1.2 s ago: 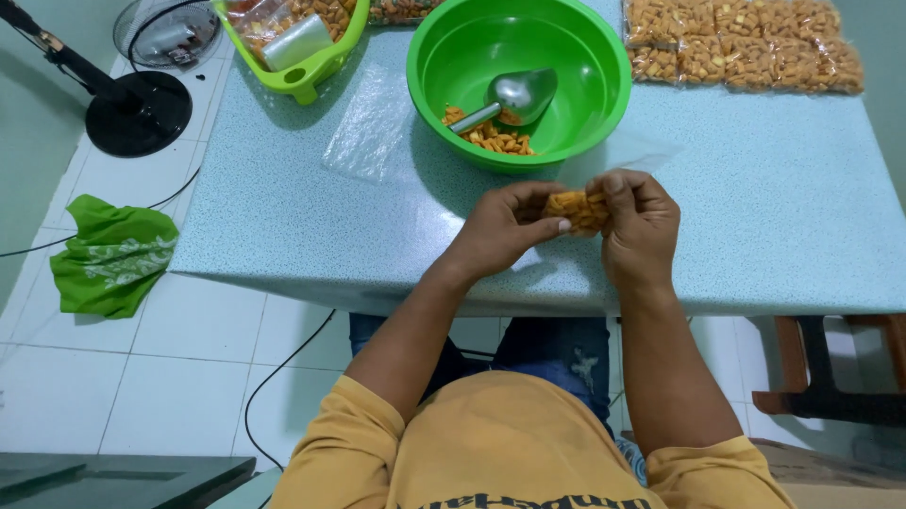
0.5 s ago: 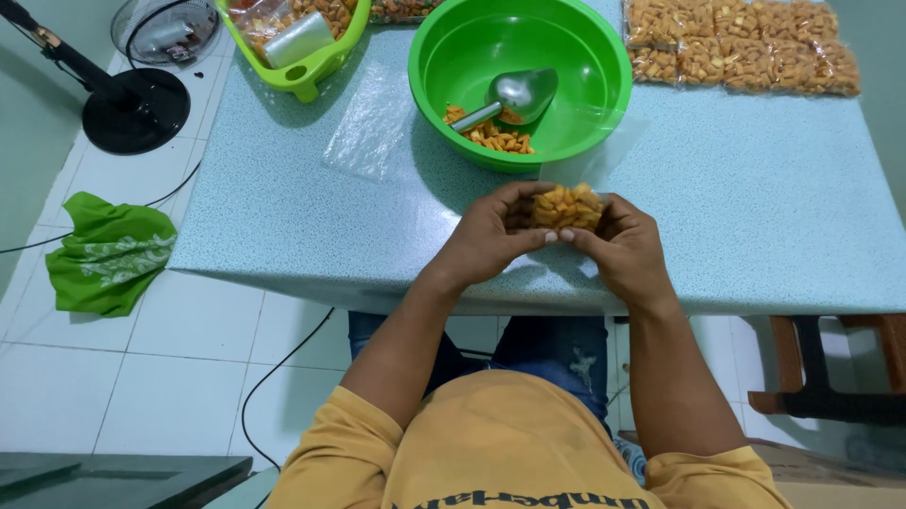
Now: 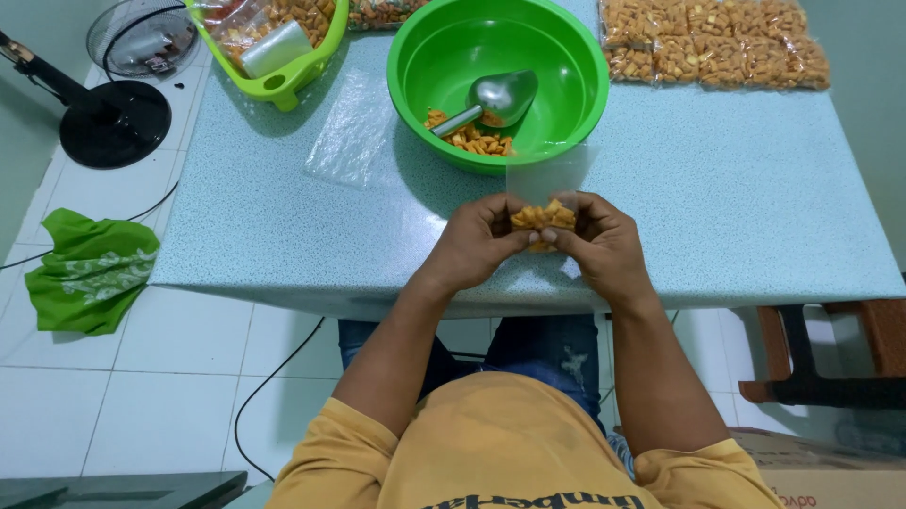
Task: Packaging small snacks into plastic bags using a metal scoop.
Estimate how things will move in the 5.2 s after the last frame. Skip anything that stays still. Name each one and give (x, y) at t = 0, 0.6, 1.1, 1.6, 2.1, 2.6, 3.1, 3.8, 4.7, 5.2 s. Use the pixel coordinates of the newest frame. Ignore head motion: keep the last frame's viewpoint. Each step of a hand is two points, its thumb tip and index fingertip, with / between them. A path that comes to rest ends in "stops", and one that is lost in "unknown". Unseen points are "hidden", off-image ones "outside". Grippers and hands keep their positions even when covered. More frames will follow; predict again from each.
small clear plastic bag of orange snacks: (544, 219) (544, 227) (545, 231) (547, 227) (534, 246) (534, 238) (541, 248) (542, 246) (547, 238) (545, 236)
left hand: (536, 237)/(538, 214) (536, 236)/(539, 213) (537, 230)/(539, 209) (541, 201)/(548, 190) (522, 279)/(530, 264) (524, 284)/(532, 274) (531, 279)/(545, 233) (518, 286)/(535, 230) (528, 225)/(533, 226) (517, 210)/(517, 213)
right hand: (545, 232)/(552, 206) (547, 230)/(556, 209) (552, 225)/(557, 211) (574, 193)/(571, 198) (568, 278)/(564, 268) (559, 270)/(554, 266) (538, 280)/(546, 225) (546, 276)/(555, 231) (572, 217)/(563, 226) (594, 202)/(610, 180)

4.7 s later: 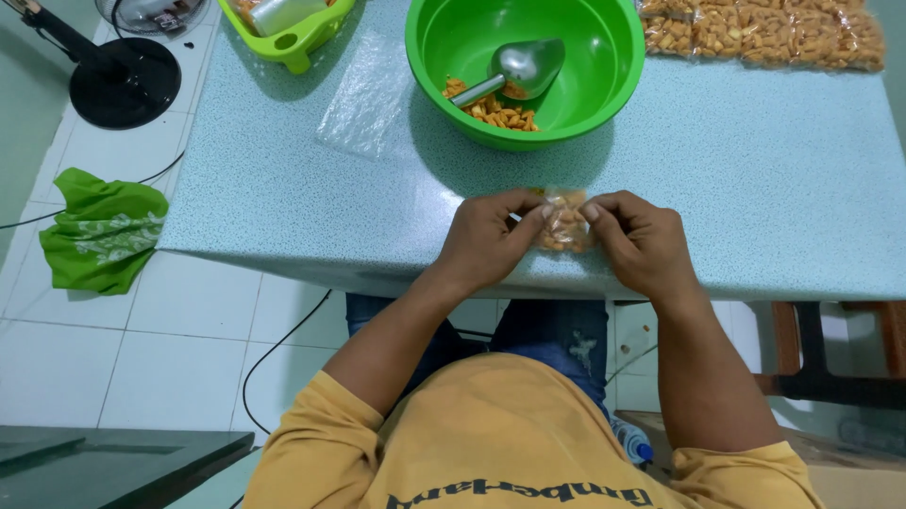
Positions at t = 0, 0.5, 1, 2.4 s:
small clear plastic bag of orange snacks: (565, 222) (562, 219) (555, 222) (584, 247)
left hand: (546, 207)/(552, 209) (535, 190)/(534, 193) (529, 192)/(531, 159) (557, 263)/(562, 255)
right hand: (593, 201)/(583, 210) (618, 186)/(637, 163) (534, 265)/(546, 196) (583, 266)/(582, 233)

